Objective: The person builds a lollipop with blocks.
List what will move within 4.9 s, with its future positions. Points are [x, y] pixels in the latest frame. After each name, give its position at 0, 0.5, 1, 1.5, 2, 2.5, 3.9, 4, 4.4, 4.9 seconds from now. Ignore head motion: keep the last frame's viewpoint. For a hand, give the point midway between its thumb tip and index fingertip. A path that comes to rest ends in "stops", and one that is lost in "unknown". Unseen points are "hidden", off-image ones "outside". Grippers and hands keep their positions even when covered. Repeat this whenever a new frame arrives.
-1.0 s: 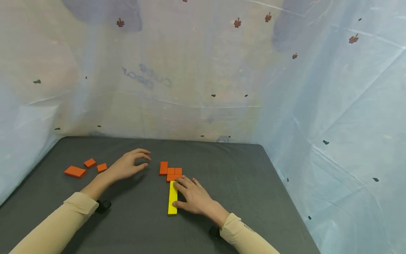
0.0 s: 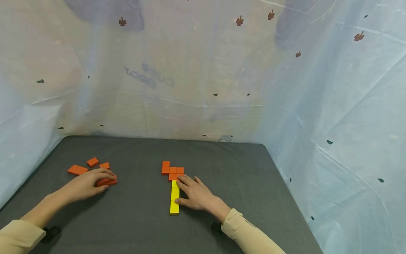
orange rectangular block: [107, 181] [109, 185] [111, 186] [128, 178] [152, 165] [172, 158] [188, 165] stops
left hand: [108, 184] [109, 187] [109, 189] [127, 181] [150, 168] [170, 160] [187, 165] stops

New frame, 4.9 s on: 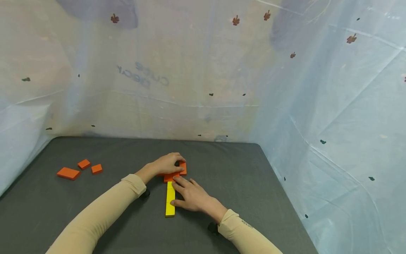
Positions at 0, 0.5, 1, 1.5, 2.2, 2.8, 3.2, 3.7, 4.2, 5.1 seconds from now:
small orange square block: [96, 169] [96, 169] [96, 169] [96, 169] [96, 169] [97, 170] [107, 167] [135, 162] [155, 160] [169, 164]
left hand: [182, 167] [181, 166] [156, 156] [115, 160] [94, 171] [93, 172] [103, 170] [130, 165] [152, 163] [167, 166]

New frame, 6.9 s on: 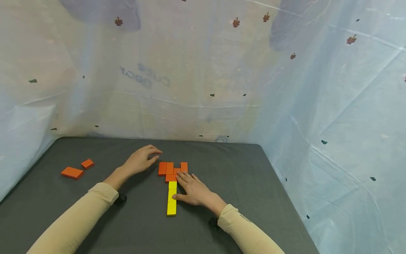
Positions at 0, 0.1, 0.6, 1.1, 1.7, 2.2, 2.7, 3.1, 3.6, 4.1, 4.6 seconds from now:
small orange square block: [87, 164] [87, 164] [87, 164] [87, 164] [88, 164] [89, 163] [99, 158] [113, 155] [136, 155] [153, 155] [167, 156]
left hand: [157, 156] [152, 155] [122, 153] [94, 158] [85, 164] [86, 163] [95, 159] [111, 157] [134, 157] [152, 156] [166, 158]

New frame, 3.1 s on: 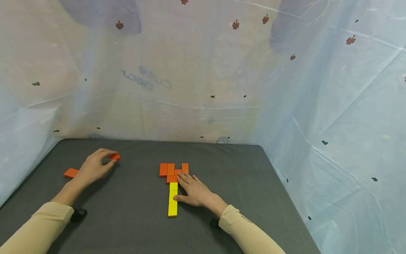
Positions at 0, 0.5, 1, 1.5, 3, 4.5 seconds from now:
small orange square block: [115, 157] [137, 156] [154, 156] [168, 157] [178, 166] [178, 166]
left hand: [112, 159] [135, 158] [153, 158] [167, 159] [176, 167] [126, 155]

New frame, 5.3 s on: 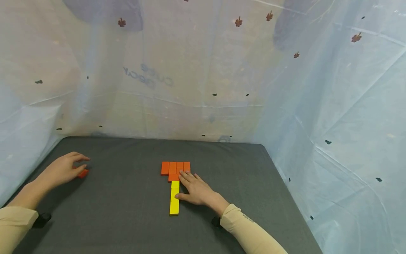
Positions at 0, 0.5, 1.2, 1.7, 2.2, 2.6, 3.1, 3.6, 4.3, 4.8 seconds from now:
orange rectangular block: [80, 172] [78, 172] [80, 172] [87, 169] [109, 161] [127, 159] [150, 156] [167, 157] [176, 157] [177, 158]
left hand: [84, 164] [73, 172] [73, 174] [81, 171] [103, 163] [121, 161] [146, 158] [163, 159] [172, 158] [173, 160]

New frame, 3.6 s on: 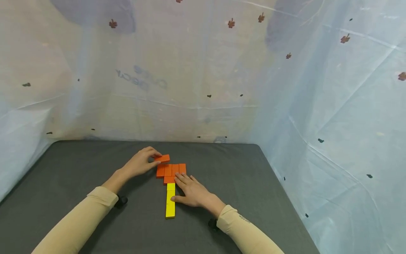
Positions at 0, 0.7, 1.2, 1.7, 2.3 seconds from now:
orange rectangular block: [162, 159] [171, 159] stops
left hand: [158, 161] [167, 161] [168, 162] [168, 162] [164, 162]

